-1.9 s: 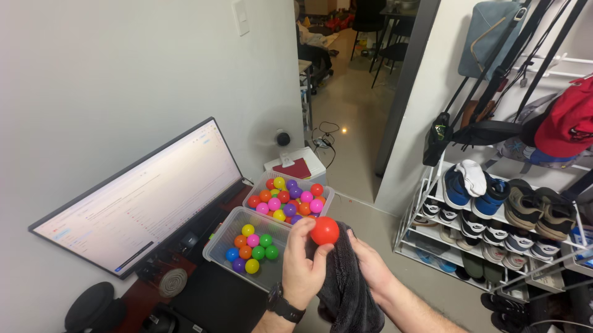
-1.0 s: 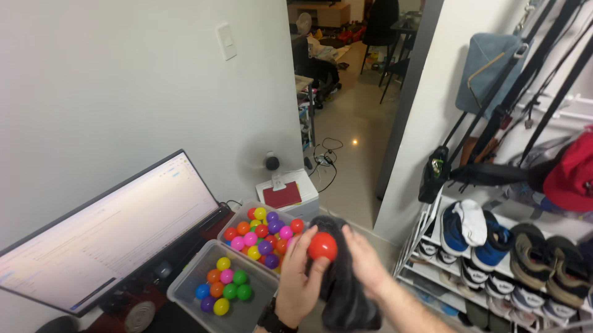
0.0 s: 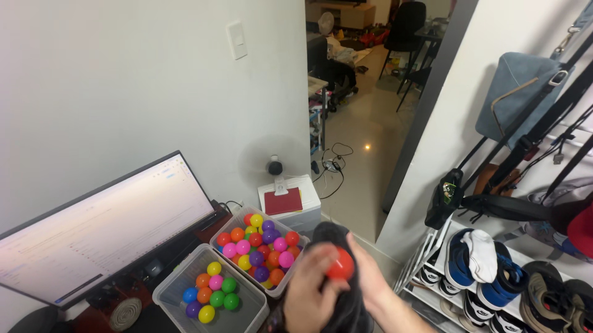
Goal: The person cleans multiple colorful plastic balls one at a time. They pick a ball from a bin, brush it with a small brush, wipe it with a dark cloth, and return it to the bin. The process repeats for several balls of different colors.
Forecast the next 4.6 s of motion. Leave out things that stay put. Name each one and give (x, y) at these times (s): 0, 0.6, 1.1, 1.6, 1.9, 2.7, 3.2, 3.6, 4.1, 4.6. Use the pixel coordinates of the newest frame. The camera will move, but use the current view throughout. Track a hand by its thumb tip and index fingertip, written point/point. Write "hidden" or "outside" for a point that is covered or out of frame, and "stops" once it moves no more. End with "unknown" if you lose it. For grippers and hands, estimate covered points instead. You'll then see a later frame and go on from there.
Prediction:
red plastic ball: (339, 265) (338, 262) (314, 243) (320, 251) (333, 257) (330, 235) (324, 237) (323, 241) (332, 253) (345, 250)
dark cloth: (341, 282) (346, 246) (336, 275) (349, 278) (354, 266) (350, 291) (344, 278) (340, 275) (349, 261) (360, 264)
left hand: (346, 278)/(332, 250) (341, 269)/(326, 244) (324, 257)/(312, 235) (322, 263)/(310, 233) (336, 272)/(321, 241) (339, 253)/(326, 233) (332, 254)/(324, 232) (332, 255)/(317, 230) (333, 266)/(326, 238) (348, 260)/(337, 232)
right hand: (349, 236)/(327, 241) (346, 233)/(339, 229) (336, 241)/(337, 229) (330, 244)/(331, 227) (340, 227)/(337, 225) (348, 231)/(332, 235) (352, 229)/(336, 233) (349, 234)/(339, 233) (357, 232)/(345, 227) (361, 219)/(357, 224)

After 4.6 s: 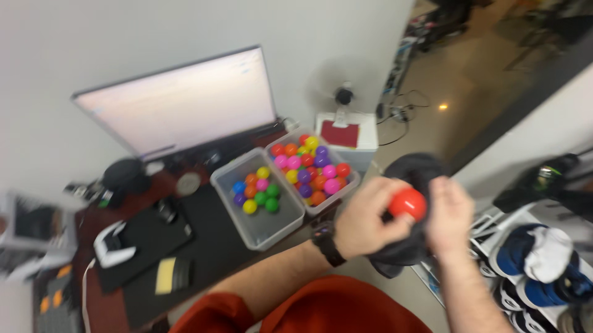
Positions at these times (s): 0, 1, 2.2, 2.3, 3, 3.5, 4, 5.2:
red plastic ball: (408, 205) (408, 178) (398, 200) (396, 187) (382, 169) (341, 171) (351, 182) (315, 164)
dark cloth: (410, 227) (396, 216) (400, 222) (398, 223) (379, 219) (351, 205) (342, 232) (361, 217)
left hand: (407, 217)/(406, 185) (397, 200)/(425, 186) (400, 206)/(395, 180) (398, 199)/(393, 176) (386, 177)/(382, 158) (348, 185)/(347, 163) (354, 195)/(361, 172) (296, 181)/(290, 170)
right hand: (431, 183)/(422, 187) (438, 174)/(413, 168) (422, 179)/(406, 179) (417, 182)/(404, 182) (414, 178)/(403, 175) (368, 179)/(375, 178) (398, 194)/(381, 187) (369, 189)/(360, 196)

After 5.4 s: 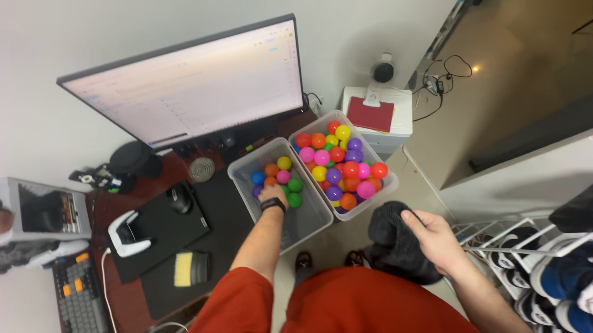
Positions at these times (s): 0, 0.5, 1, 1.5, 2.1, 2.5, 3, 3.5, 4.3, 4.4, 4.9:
dark cloth: (398, 242) (350, 246) (238, 239) (217, 230) stops
yellow plastic ball: (252, 215) (218, 231) (174, 251) (125, 291) (94, 317) (133, 276) (234, 259) (266, 247) (268, 252) (257, 245) (200, 248)
small black brush with yellow bristles: (192, 268) (192, 268) (192, 268) (192, 268) (193, 251) (188, 257) (266, 283) (311, 247) (306, 226) (290, 226) (245, 253)
left hand: (283, 194)/(276, 182) (287, 184)/(277, 178) (162, 254)/(171, 251) (123, 296)/(105, 290) (91, 332)/(70, 320) (133, 292)/(117, 273) (233, 281)/(226, 251) (272, 268)/(258, 237) (272, 267)/(244, 229) (262, 266)/(230, 229) (205, 264)/(183, 248)
right hand: (406, 213)/(392, 215) (355, 218)/(344, 219) (223, 200)/(228, 203) (192, 268)/(201, 250) (189, 261)/(200, 237) (197, 254)/(203, 239) (280, 275)/(286, 260) (323, 249)/(329, 231) (317, 223)/(318, 209) (306, 227)/(306, 212) (258, 242)/(260, 226)

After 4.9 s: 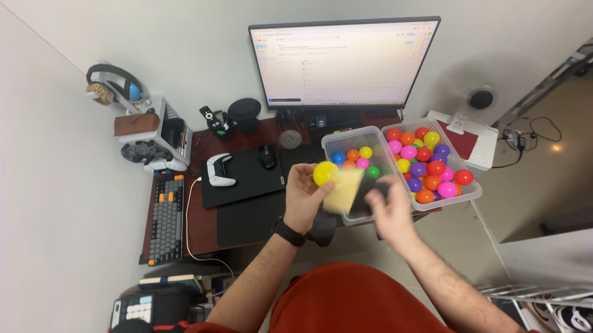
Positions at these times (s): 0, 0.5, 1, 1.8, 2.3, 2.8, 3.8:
yellow plastic ball: (326, 174) (299, 168) (293, 180) (295, 187) (319, 182) (305, 173) (277, 186)
small black brush with yellow bristles: (357, 193) (314, 184) (297, 201) (293, 191) (342, 175) (337, 188) (293, 193)
left hand: (332, 184)/(318, 167) (286, 170)/(300, 163) (281, 178)/(295, 174) (300, 199)/(290, 160) (323, 197)/(304, 160) (306, 184)/(305, 168) (282, 195)/(274, 175)
right hand: (372, 187)/(379, 175) (342, 193)/(351, 183) (338, 205)/(348, 198) (336, 196)/(347, 180) (364, 179)/(372, 164) (353, 180)/(356, 165) (319, 187)/(325, 173)

